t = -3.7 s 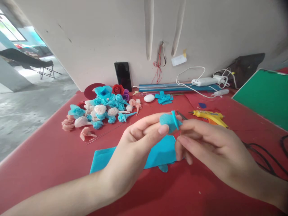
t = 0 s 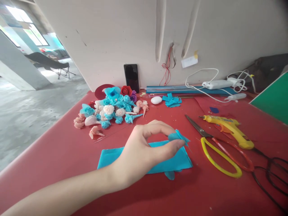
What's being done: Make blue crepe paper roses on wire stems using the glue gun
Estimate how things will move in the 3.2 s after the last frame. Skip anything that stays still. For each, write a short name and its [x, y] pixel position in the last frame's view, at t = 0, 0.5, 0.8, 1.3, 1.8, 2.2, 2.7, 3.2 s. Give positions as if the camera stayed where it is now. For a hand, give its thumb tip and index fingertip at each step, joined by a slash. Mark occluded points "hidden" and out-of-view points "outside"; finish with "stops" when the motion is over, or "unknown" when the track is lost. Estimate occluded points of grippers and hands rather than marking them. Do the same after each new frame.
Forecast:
blue crepe paper rosebud on wire stem: [180, 138] [179, 138] [176, 133] [174, 132] [173, 131] [167, 122] [175, 135] [177, 137]
yellow hot glue gun: [226, 126] [226, 126] [226, 126] [233, 124] [254, 106] [257, 106] [194, 101] [191, 103]
left hand: [186, 142]/[182, 150] [186, 140]/[180, 148] [183, 137]/[176, 142] [181, 134]/[173, 140] [179, 132]/[172, 138] [174, 123]/[169, 131] [183, 137]/[176, 143] [183, 140]/[181, 143]

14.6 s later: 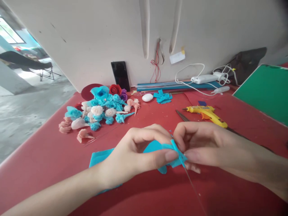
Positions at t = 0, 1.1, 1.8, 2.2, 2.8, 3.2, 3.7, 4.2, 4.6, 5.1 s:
blue crepe paper rosebud on wire stem: [178, 155] [177, 155] [177, 155] [176, 153] [174, 150] [176, 150] [177, 152] [170, 140] [169, 137] [171, 133]
left hand: [178, 155]/[183, 159] [178, 157]/[175, 164] [177, 156]/[171, 164] [178, 155]/[171, 162] [174, 153]/[169, 157] [176, 153]/[171, 159] [177, 153]/[173, 162] [172, 140]/[166, 148] [171, 136]/[171, 147] [170, 137]/[172, 144]
right hand: [179, 154]/[181, 156] [175, 158]/[182, 157] [173, 160]/[180, 157] [176, 159]/[178, 159] [175, 158]/[175, 155] [175, 153]/[175, 151] [176, 153]/[178, 154] [170, 145]/[173, 156] [170, 146]/[179, 160] [168, 139]/[167, 146]

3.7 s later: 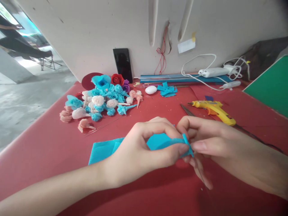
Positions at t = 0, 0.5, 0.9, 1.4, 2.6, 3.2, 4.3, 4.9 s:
blue crepe paper rosebud on wire stem: [186, 146] [178, 133] [178, 129] [180, 126] [180, 127] [176, 127] [175, 126] [179, 131]
left hand: [186, 148]/[182, 157] [183, 133]/[174, 142] [182, 128]/[181, 140] [181, 129]/[183, 137] [183, 137]/[188, 143] [183, 135]/[185, 140] [178, 134]/[190, 138] [180, 137]/[202, 140]
right hand: [183, 148]/[186, 149] [177, 138]/[180, 151] [178, 140]/[187, 155] [178, 131]/[173, 140] [179, 140]/[186, 149] [183, 138]/[183, 141] [182, 139]/[183, 145] [179, 149]/[180, 154]

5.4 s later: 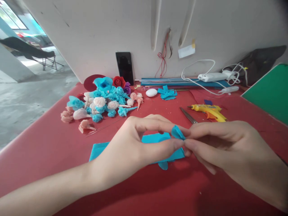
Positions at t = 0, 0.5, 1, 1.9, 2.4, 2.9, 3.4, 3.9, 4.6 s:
blue crepe paper rosebud on wire stem: [179, 134] [176, 134] [178, 139] [181, 133] [178, 131] [183, 128] [183, 130] [182, 130] [185, 145]
left hand: [187, 145]/[199, 145] [181, 139]/[198, 151] [182, 143]/[192, 151] [180, 143]/[186, 137] [181, 139]/[180, 134] [183, 137]/[186, 132] [185, 138]/[187, 138] [181, 136]/[183, 139] [174, 144]/[180, 148]
right hand: [178, 147]/[186, 156] [182, 139]/[176, 146] [180, 145]/[179, 155] [179, 142]/[182, 148] [177, 143]/[187, 156] [179, 139]/[177, 142] [175, 141]/[173, 141] [180, 135]/[179, 124] [184, 147]/[189, 148]

